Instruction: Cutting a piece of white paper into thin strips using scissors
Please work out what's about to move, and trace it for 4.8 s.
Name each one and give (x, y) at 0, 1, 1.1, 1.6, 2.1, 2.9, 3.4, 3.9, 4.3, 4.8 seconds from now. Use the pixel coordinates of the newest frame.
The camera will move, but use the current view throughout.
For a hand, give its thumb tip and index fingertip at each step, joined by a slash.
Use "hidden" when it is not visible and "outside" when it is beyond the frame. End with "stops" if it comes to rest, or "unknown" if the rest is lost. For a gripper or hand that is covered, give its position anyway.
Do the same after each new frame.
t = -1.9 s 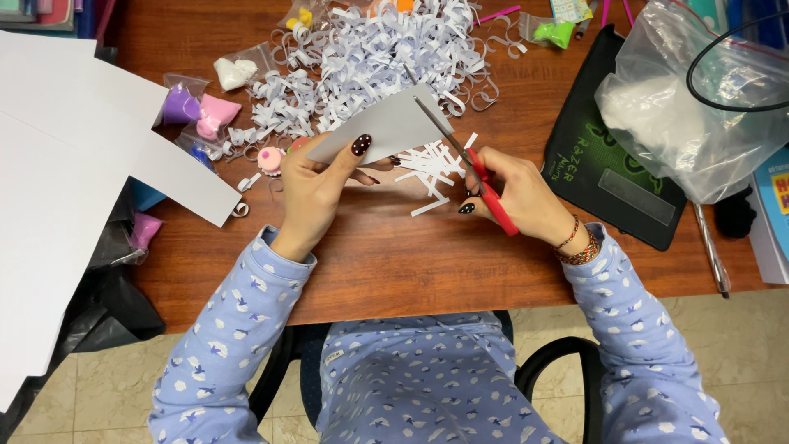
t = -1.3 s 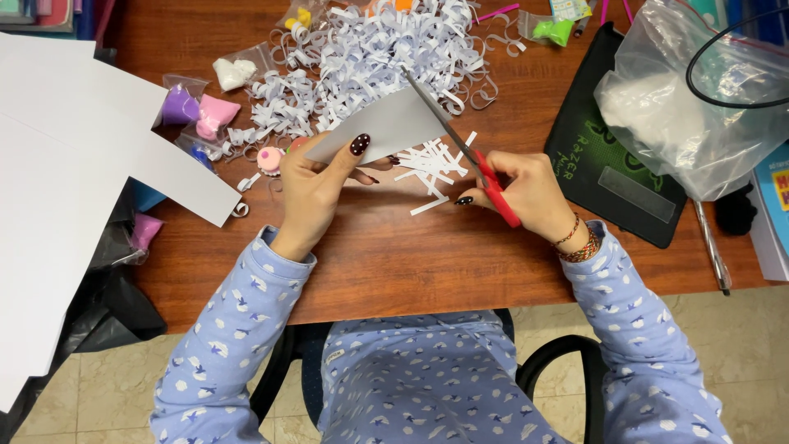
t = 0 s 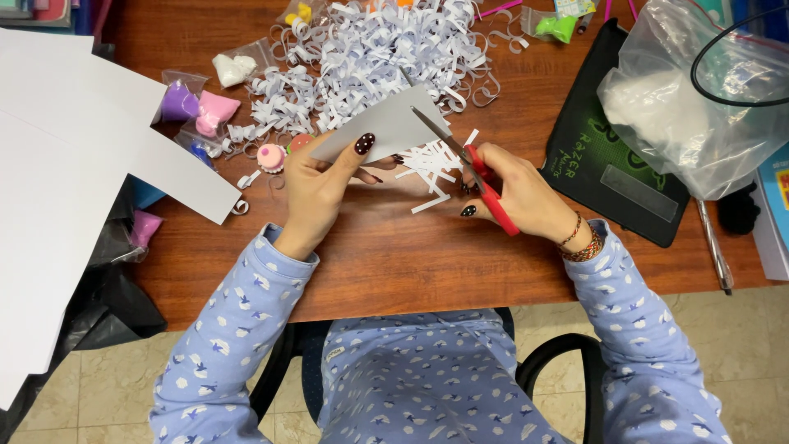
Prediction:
small piece of white paper: (385, 125) (383, 125) (384, 125) (379, 123) (375, 122) (385, 127) (385, 127) (384, 127) (381, 127) (363, 117)
left hand: (369, 143)/(377, 149) (368, 142)/(377, 150) (368, 142)/(377, 150) (363, 139)/(372, 147) (359, 137)/(370, 145) (371, 144)/(380, 151) (371, 145)/(380, 153) (370, 145)/(380, 152) (367, 146)/(376, 151) (353, 135)/(367, 144)
right hand: (457, 211)/(470, 176) (464, 191)/(489, 189) (464, 189)/(489, 189) (464, 195)/(483, 188) (457, 212)/(471, 179) (455, 214)/(467, 179) (456, 202)/(473, 183) (459, 194)/(484, 192) (460, 193)/(486, 192) (450, 214)/(465, 179)

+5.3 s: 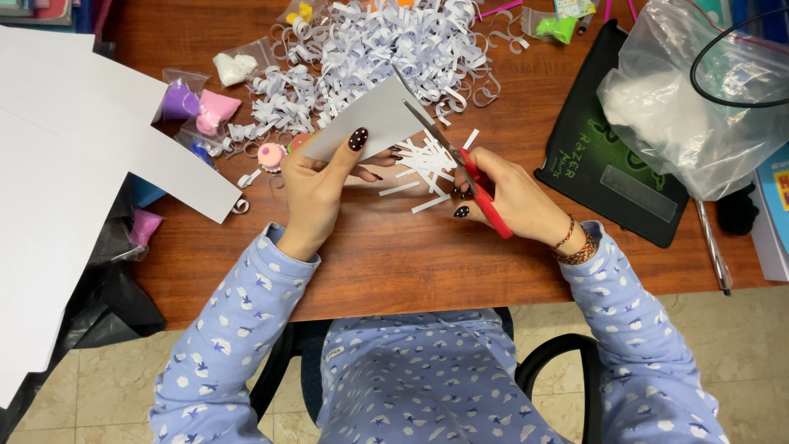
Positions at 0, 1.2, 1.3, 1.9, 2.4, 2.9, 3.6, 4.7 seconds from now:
right hand: (449, 215)/(462, 179) (451, 204)/(469, 188) (451, 201)/(472, 189) (455, 194)/(483, 193) (447, 218)/(466, 182) (444, 218)/(459, 184) (451, 201)/(476, 195) (443, 219)/(461, 183)

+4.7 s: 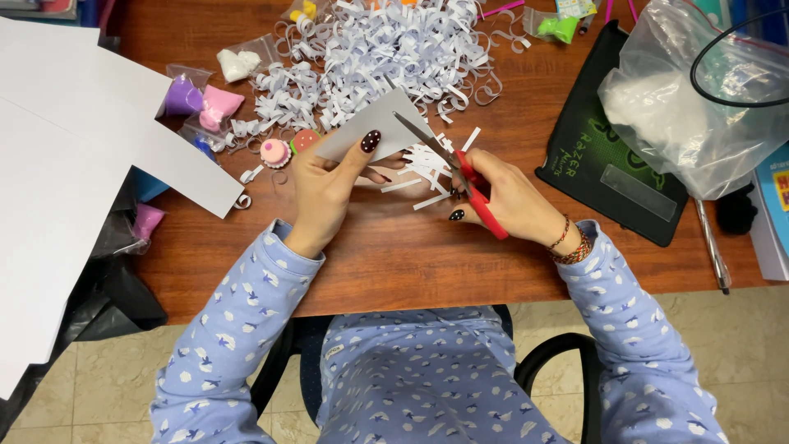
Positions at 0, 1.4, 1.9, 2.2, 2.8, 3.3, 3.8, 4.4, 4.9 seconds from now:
right hand: (444, 216)/(462, 180) (446, 206)/(468, 189) (454, 198)/(480, 194) (456, 197)/(482, 196) (442, 217)/(462, 179) (443, 217)/(460, 185) (449, 204)/(473, 194) (448, 209)/(467, 188) (440, 219)/(461, 181)

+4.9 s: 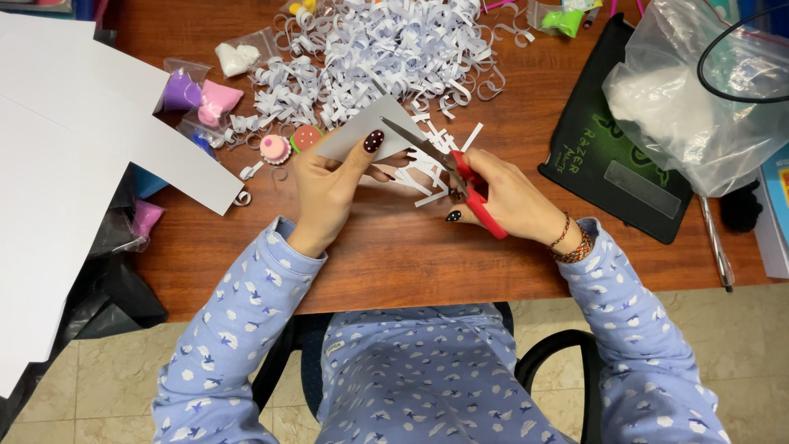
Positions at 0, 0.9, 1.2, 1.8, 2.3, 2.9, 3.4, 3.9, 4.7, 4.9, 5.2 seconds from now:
red-handled scissors: (452, 165) (452, 166) (454, 166) (461, 159) (472, 156) (470, 155) (470, 153) (475, 151) (467, 157) stops
small piece of white paper: (372, 130) (376, 135) (376, 136) (385, 132) (390, 83) (406, 114) stops
left hand: (371, 141)/(384, 145) (373, 145)/(385, 150) (373, 146)/(385, 151) (388, 150)/(400, 152) (397, 105)/(409, 104) (412, 127)/(421, 130) stops
right hand: (442, 216)/(462, 178) (446, 212)/(464, 188) (448, 204)/(471, 193) (458, 197)/(484, 193) (458, 205)/(476, 179) (456, 208)/(469, 175) (460, 189)/(486, 184) (468, 186)/(496, 186) (456, 211)/(470, 174) stops

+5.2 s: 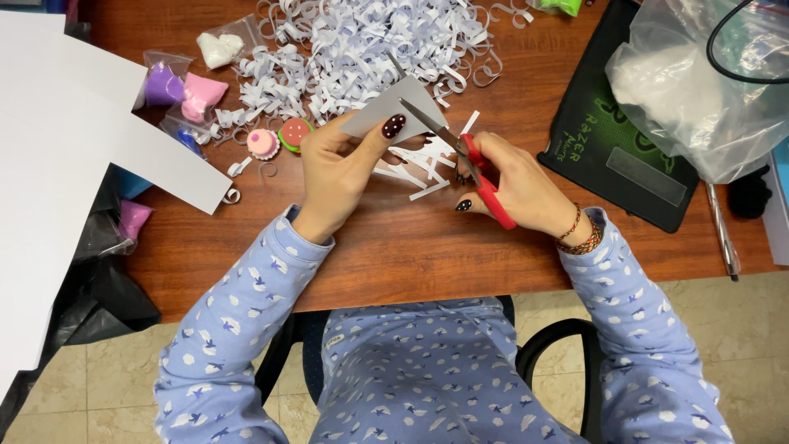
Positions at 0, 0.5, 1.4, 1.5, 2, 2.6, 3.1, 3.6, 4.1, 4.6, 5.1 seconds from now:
small piece of white paper: (394, 111) (394, 111) (383, 108) (390, 113) (392, 115) (390, 115) (373, 105) (377, 106) (388, 115) (387, 115) (399, 105)
left hand: (399, 125)/(406, 125) (394, 125)/(401, 122) (380, 122)/(391, 120) (384, 125)/(394, 125) (397, 126)/(406, 128) (391, 125)/(398, 125) (371, 117)/(383, 118) (377, 118)/(384, 116) (394, 122)/(402, 120) (395, 122)/(402, 123) (393, 122)/(403, 131)
right hand: (451, 207)/(466, 166) (456, 186)/(484, 177) (449, 206)/(467, 165) (450, 206)/(469, 166) (453, 199)/(474, 175) (460, 182)/(490, 180) (455, 194)/(476, 173) (449, 206)/(471, 164) (447, 208)/(470, 169) (452, 191)/(479, 177) (459, 181)/(492, 179)

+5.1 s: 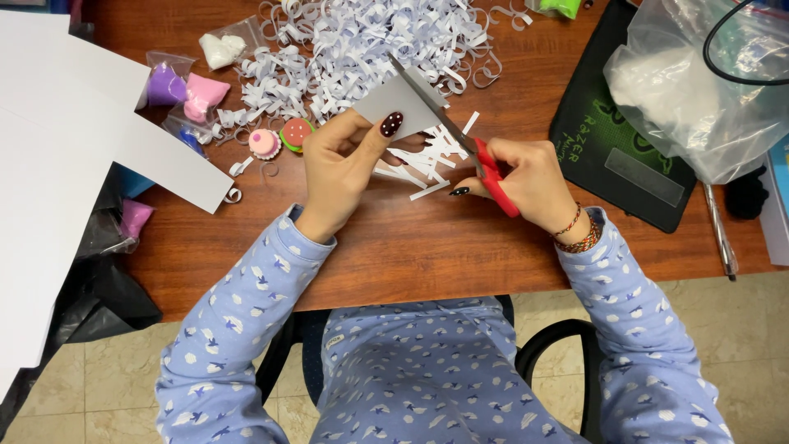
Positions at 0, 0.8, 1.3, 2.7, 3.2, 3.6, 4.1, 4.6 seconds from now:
left hand: (394, 121)/(404, 130) (396, 123)/(405, 128) (391, 123)/(400, 128) (381, 121)/(383, 117) (381, 121)/(384, 116) (382, 120)/(385, 117) (378, 119)/(383, 114) (377, 118)/(379, 113)
right hand: (459, 181)/(491, 179) (449, 204)/(472, 164) (452, 191)/(478, 177) (449, 205)/(470, 165) (450, 206)/(470, 165) (450, 204)/(471, 165) (453, 189)/(482, 179) (459, 185)/(486, 180)

